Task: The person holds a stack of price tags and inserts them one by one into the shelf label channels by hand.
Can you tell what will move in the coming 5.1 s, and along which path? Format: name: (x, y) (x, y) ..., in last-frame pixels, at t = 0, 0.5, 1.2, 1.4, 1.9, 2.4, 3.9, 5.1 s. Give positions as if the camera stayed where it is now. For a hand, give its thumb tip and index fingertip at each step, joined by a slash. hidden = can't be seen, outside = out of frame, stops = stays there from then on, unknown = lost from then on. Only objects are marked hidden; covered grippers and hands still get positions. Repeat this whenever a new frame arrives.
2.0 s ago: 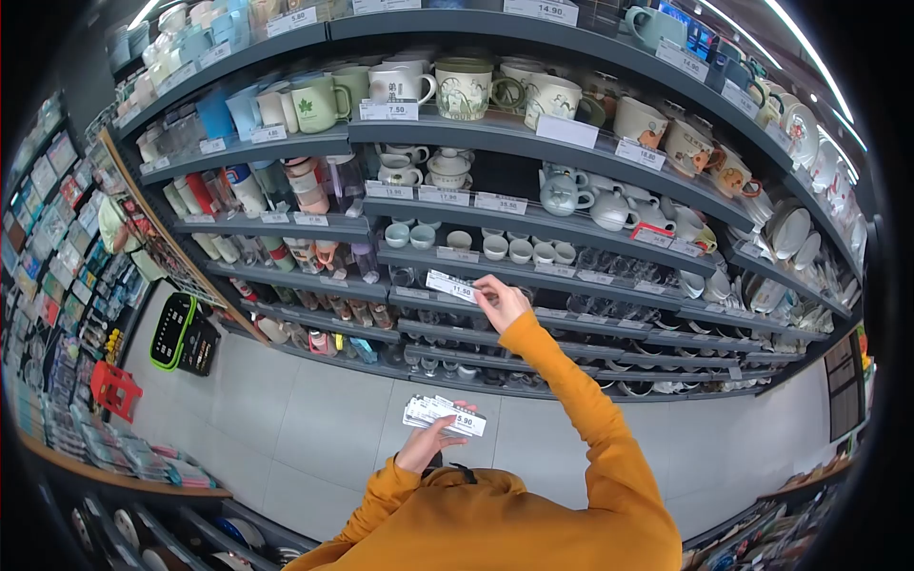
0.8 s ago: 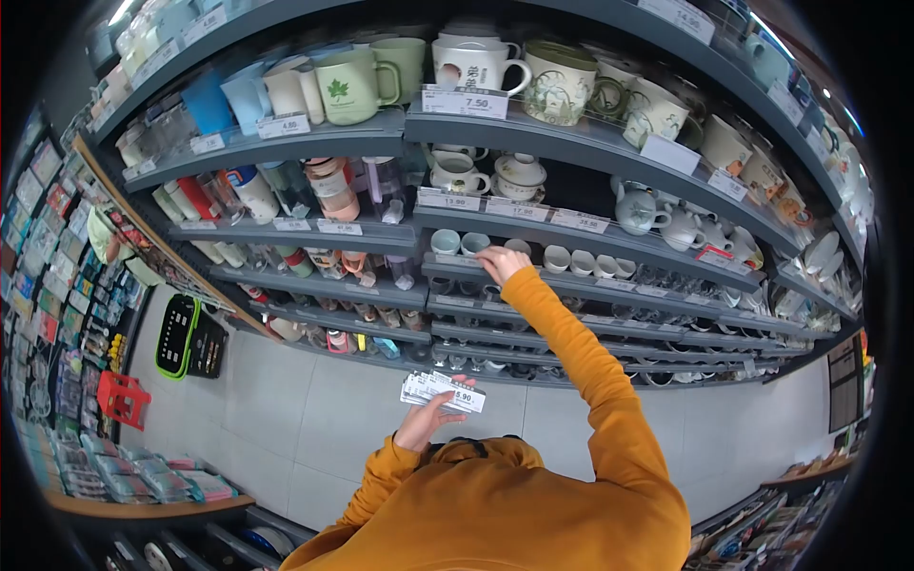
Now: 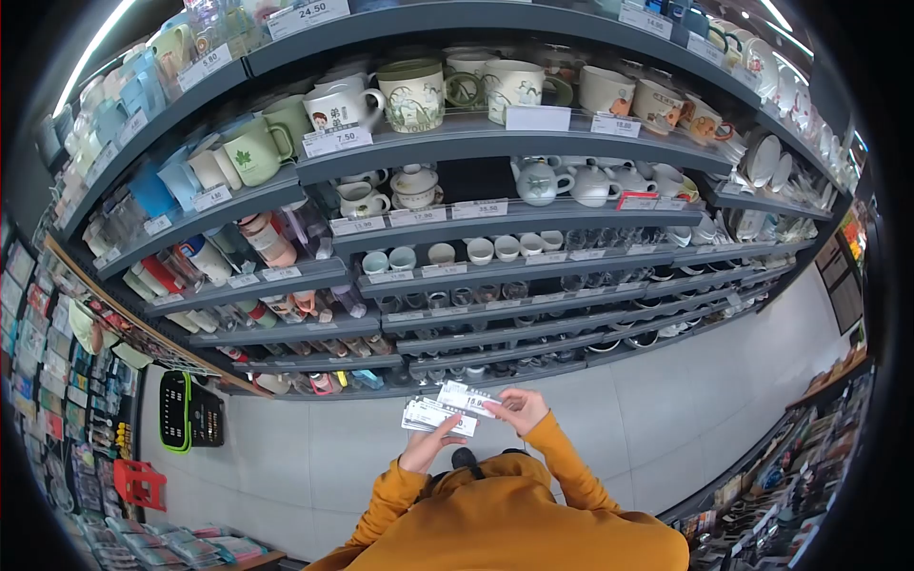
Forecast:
stack of price tags: (436, 418) (535, 476) (573, 518) (566, 522) (572, 520) (560, 520) (286, 397) (269, 352)
15.90 price tag: (468, 400) (621, 379) (678, 443) (673, 447) (678, 442) (622, 440) (352, 312) (358, 320)
17.80 price tag: hidden (541, 477) (578, 518) (571, 522) (577, 521) (566, 520) (292, 396) (283, 345)
left hand: (457, 418)/(461, 406) (551, 478)/(555, 456) (590, 517)/(593, 495) (583, 522)/(586, 500) (588, 519)/(592, 499) (576, 519)/(579, 500) (292, 394)/(304, 384) (284, 343)/(292, 344)
right hand: (488, 407)/(493, 408) (645, 387)/(639, 380) (699, 441)/(694, 437) (695, 446)/(690, 442) (700, 442)/(693, 437) (646, 438)/(639, 435) (360, 309)/(361, 307) (304, 345)/(311, 345)

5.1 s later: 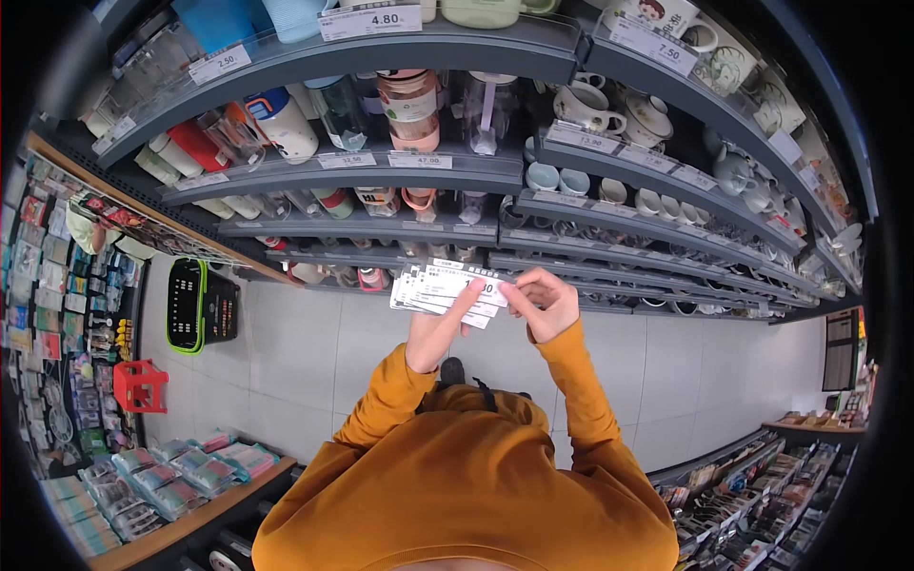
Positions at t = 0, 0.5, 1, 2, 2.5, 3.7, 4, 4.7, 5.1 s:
stack of price tags: (440, 294) (540, 376) (624, 452) (519, 388) (416, 312) (405, 303) (402, 301) (394, 296) (384, 276)
17.80 price tag: (466, 285) (561, 333) (644, 390) (527, 191) (483, 150) (481, 151) (483, 158) stops
4.50 price tag: hidden (562, 375) (639, 445) (537, 387) (434, 312) (422, 305) (419, 303) (411, 298) (402, 278)
left hand: (477, 287)/(482, 286) (555, 378)/(566, 353) (642, 449)/(644, 428) (538, 388)/(545, 354) (430, 311)/(445, 284) unknown
right hand: (504, 292)/(510, 291) (615, 358)/(610, 351) (689, 421)/(686, 416) (568, 222)/(569, 214) (508, 158)/(512, 156) (505, 153)/(505, 151) (507, 161)/(501, 150) (502, 158)/(507, 154) (499, 170)/(495, 158)

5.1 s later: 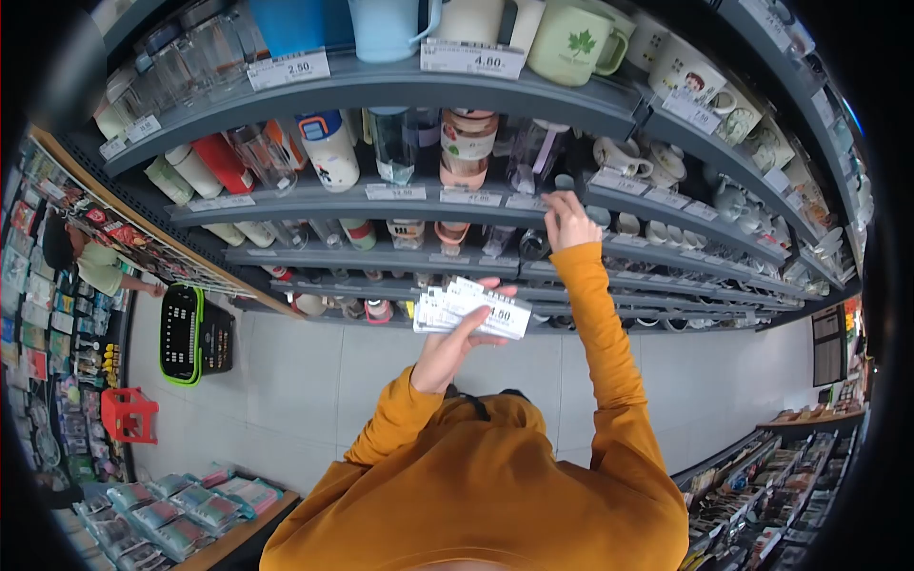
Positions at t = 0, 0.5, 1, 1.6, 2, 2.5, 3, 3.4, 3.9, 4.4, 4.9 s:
stack of price tags: (470, 310) (466, 309) (493, 335) (549, 423) (538, 460) (474, 463) (366, 430) (364, 419) (360, 419) (387, 429) (529, 506)
4.50 price tag: (488, 311) (496, 299) (527, 307) (590, 389) (581, 382) (450, 51) (371, 32) (380, 24) (380, 51) (379, 59) (379, 59)
79.00 price tag: hidden hidden (513, 335) (565, 420) (554, 454) (494, 459) (384, 427) (381, 419) (376, 417) (407, 423) (562, 493)
left hand: (484, 307)/(493, 280) (495, 301)/(505, 284) (514, 330)/(521, 315) (564, 426)/(564, 400) (552, 460)/(556, 436) (486, 466)/(496, 438) (372, 434)/(388, 409) (371, 425)/(388, 399) (367, 423)/(383, 399) (395, 433)/(410, 417) (550, 507)/(553, 490)
right hand: (552, 210)/(548, 199) (533, 300)/(536, 302) (562, 311)/(561, 317) (616, 398)/(614, 388) (611, 399)/(609, 382) (504, 62)/(502, 51) (406, 29)/(406, 21) (416, 22)/(415, 15) (417, 36)/(404, 25) (425, 370)/(421, 345) (574, 499)/(575, 495)

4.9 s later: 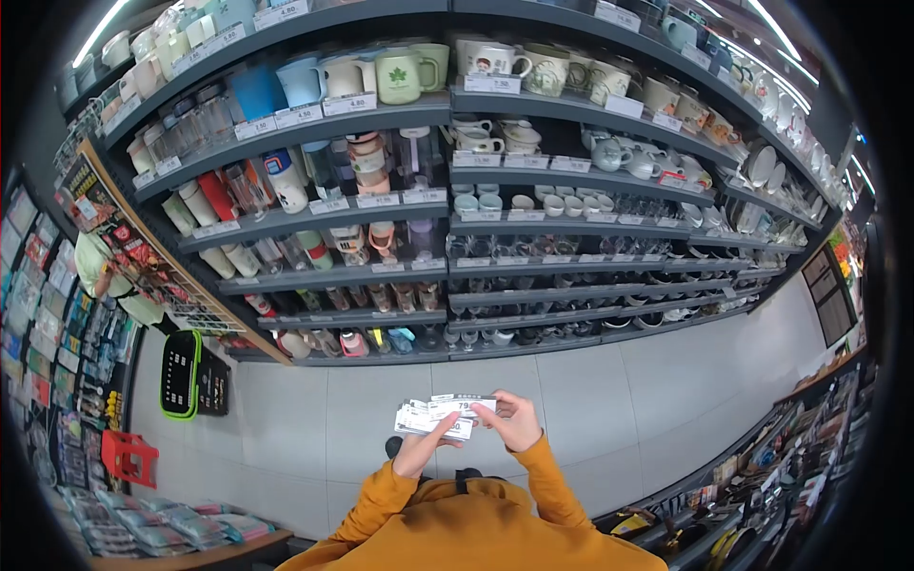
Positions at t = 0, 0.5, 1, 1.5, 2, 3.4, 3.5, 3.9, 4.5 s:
stack of price tags: (433, 420) (491, 463) (494, 480) (498, 486) (499, 481) (495, 468) (493, 466) (476, 462) (382, 459)
79.00 price tag: (464, 405) (539, 417) (614, 378) (618, 369) (615, 362) (525, 443) (521, 443) (504, 446) (406, 435)
38.50 price tag: (441, 424) (497, 466) (500, 481) (502, 488) (505, 482) (503, 468) (500, 468) (486, 467) (390, 461)
left hand: (452, 419)/(459, 408) (506, 464)/(513, 442) (509, 481)/(517, 459) (512, 485)/(520, 464) (515, 479)/(523, 459) (509, 467)/(517, 451) (508, 469)/(515, 450) (491, 461)/(496, 444) (391, 460)/(401, 441)
right hand: (477, 409)/(482, 411) (559, 423)/(557, 421) (635, 381)/(628, 387) (638, 380)/(632, 384) (636, 370)/(630, 376) (543, 448)/(538, 448) (537, 450)/(536, 450) (519, 452)/(521, 448) (417, 440)/(415, 422)

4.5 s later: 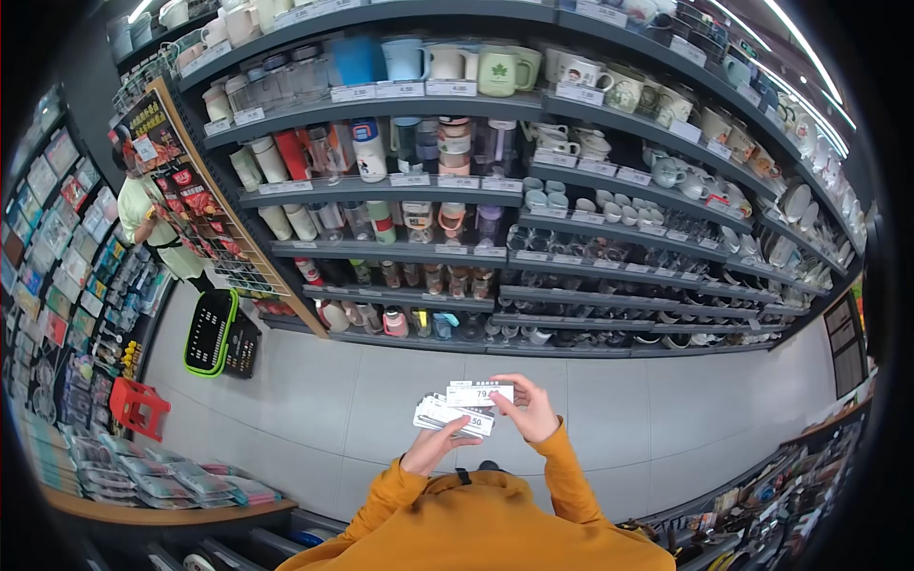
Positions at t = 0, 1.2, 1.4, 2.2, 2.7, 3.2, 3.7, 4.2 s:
stack of price tags: (453, 417) (324, 291) (334, 256) (320, 255) (327, 268) (445, 363) (547, 415) (637, 389)
79.00 price tag: (480, 394) (367, 163) (366, 175) stops
38.50 price tag: (460, 420) (330, 292) (341, 256) (326, 257) (336, 270) (487, 367) (640, 379) (716, 339)
left hand: (463, 418)/(472, 401) (331, 288)/(344, 286) (341, 252)/(353, 253) (326, 252)/(332, 256) (334, 270)/(340, 274) (461, 372)/(474, 371) (558, 428)/(570, 424) (646, 399)/(655, 393)
right hand: (493, 398)/(492, 382) (372, 157)/(374, 158) (370, 164)/(371, 165) (360, 165)/(362, 161) (337, 279)/(348, 284) (503, 381)/(505, 385) (657, 405)/(656, 405) (731, 361)/(730, 357)

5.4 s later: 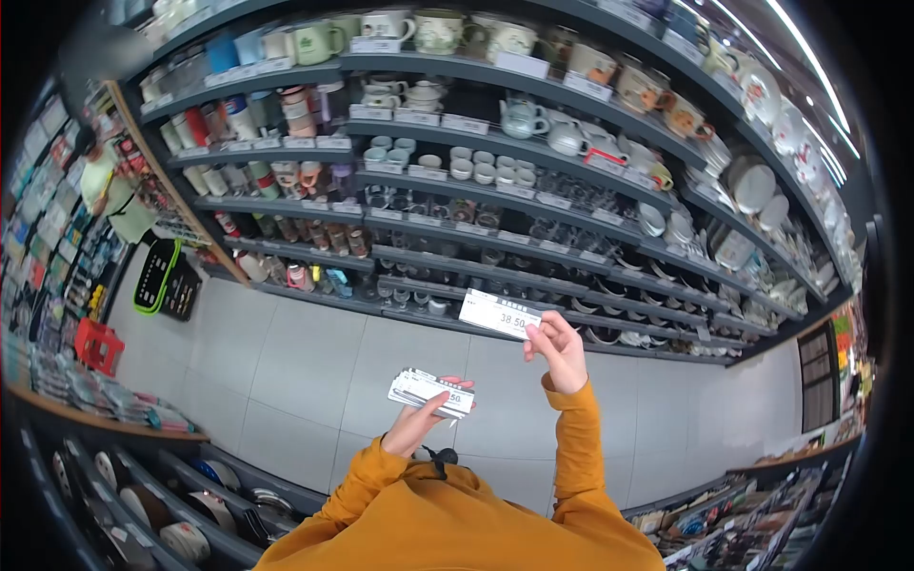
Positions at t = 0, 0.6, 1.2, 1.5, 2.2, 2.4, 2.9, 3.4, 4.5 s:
stack of price tags: (431, 394) (244, 349) (189, 307) (186, 263) (173, 202) (174, 199) (179, 190) (175, 193) (179, 184)
38.50 price tag: (500, 315) (284, 301) (224, 267) (236, 228) (228, 189) (231, 193) (227, 192) (228, 194) hidden
left hand: (448, 392)/(460, 379) (250, 348)/(265, 338) (190, 304)/(204, 297) (186, 258)/(201, 254) (173, 199)/(184, 198) (174, 198)/(183, 197) (178, 189)/(188, 188) (175, 191)/(185, 191) (180, 181)/(186, 183)
right hand: (530, 330)/(528, 325) (298, 318)/(302, 299) (231, 272)/(237, 262) (241, 230)/(248, 228) (232, 189)/(235, 189) (236, 192)/(238, 193) (232, 191)/(235, 193) (233, 194)/(237, 194) (203, 173)/(202, 179)

